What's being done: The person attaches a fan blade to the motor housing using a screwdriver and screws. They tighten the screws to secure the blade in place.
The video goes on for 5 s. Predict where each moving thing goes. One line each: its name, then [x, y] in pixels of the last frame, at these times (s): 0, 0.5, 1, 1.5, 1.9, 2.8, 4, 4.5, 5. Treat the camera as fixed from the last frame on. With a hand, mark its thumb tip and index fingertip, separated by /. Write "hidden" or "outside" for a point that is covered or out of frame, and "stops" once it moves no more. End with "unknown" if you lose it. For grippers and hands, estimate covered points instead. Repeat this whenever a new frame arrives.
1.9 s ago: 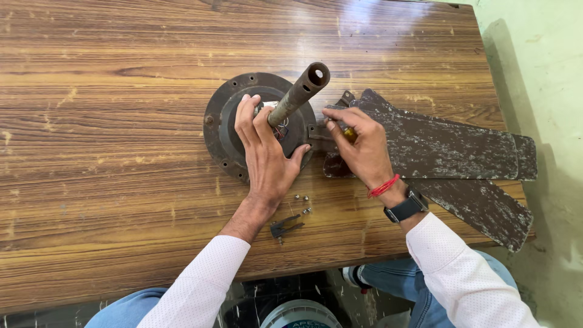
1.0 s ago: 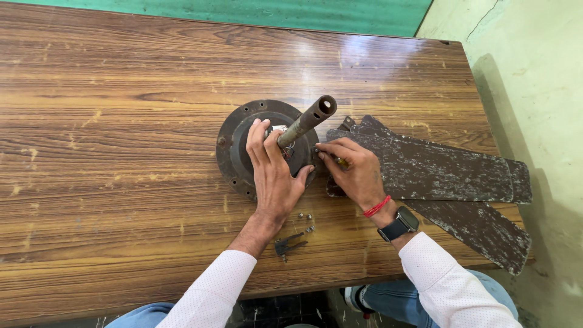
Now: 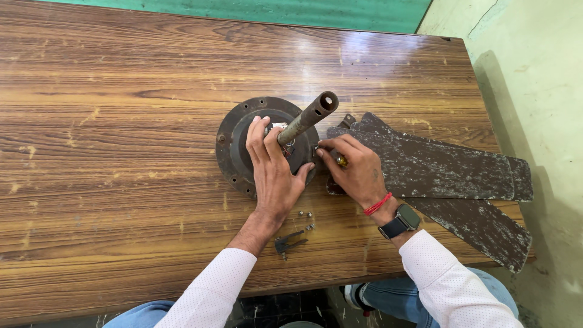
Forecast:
yellow screwdriver: [340, 159] [349, 153] [350, 154] [355, 152] [343, 156] [339, 162] [340, 160] [340, 160] [361, 160]
small metal screw: [316, 148] [326, 146] [330, 147] [334, 147] [318, 146] stops
right hand: [320, 152]/[322, 143] [329, 149]/[327, 140] [332, 158]/[330, 146] [335, 151]/[336, 145] [323, 152]/[321, 139] [323, 155]/[318, 142] [319, 152]/[321, 143] [320, 151]/[321, 144] [359, 135]/[346, 118]

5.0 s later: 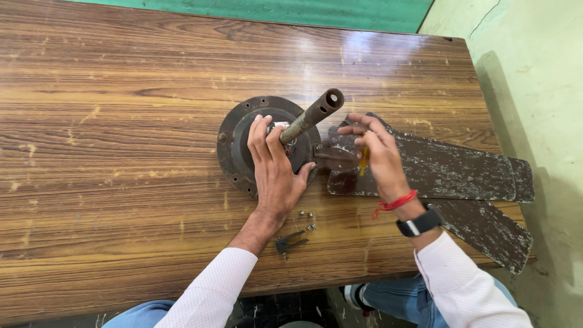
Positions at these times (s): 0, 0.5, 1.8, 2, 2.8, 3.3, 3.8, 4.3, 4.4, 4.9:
yellow screwdriver: [363, 160] [360, 141] [340, 136] [340, 136] [335, 137] stops
right hand: [362, 135]/[349, 117] [364, 130]/[365, 114] [343, 139]/[350, 117] [342, 139]/[348, 116] [340, 140]/[346, 118] [341, 139]/[347, 126] [340, 141]/[349, 124] [341, 140]/[345, 127] [341, 139]/[346, 126] [341, 140]/[346, 131]

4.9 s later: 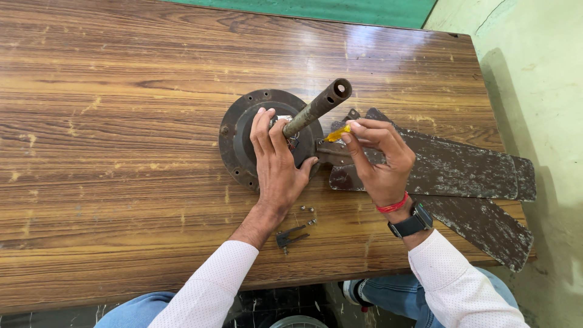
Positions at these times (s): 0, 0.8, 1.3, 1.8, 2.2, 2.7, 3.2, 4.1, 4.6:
left hand: [314, 158]/[286, 119] [314, 159]/[287, 119] [314, 159]/[288, 119] [315, 160]/[289, 119] [315, 158]/[288, 116] [316, 159]/[289, 117] [318, 157]/[287, 113] [308, 158]/[320, 144] [312, 157]/[318, 152]
right hand: [346, 135]/[350, 126] [346, 135]/[351, 130] [343, 133]/[347, 124] [337, 135]/[343, 123] [339, 134]/[345, 122] [346, 132]/[354, 120] [345, 132]/[359, 117] [345, 135]/[358, 121] [344, 134]/[353, 122]

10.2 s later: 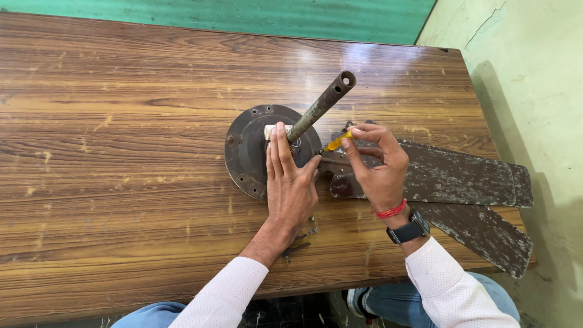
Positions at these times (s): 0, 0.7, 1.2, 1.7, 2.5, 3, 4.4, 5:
left hand: [311, 165]/[317, 156] [309, 166]/[317, 155] [310, 166]/[317, 156] [310, 165]/[317, 156] [309, 165]/[317, 155] [310, 165]/[317, 156] [312, 170]/[320, 138] [315, 170]/[285, 131]

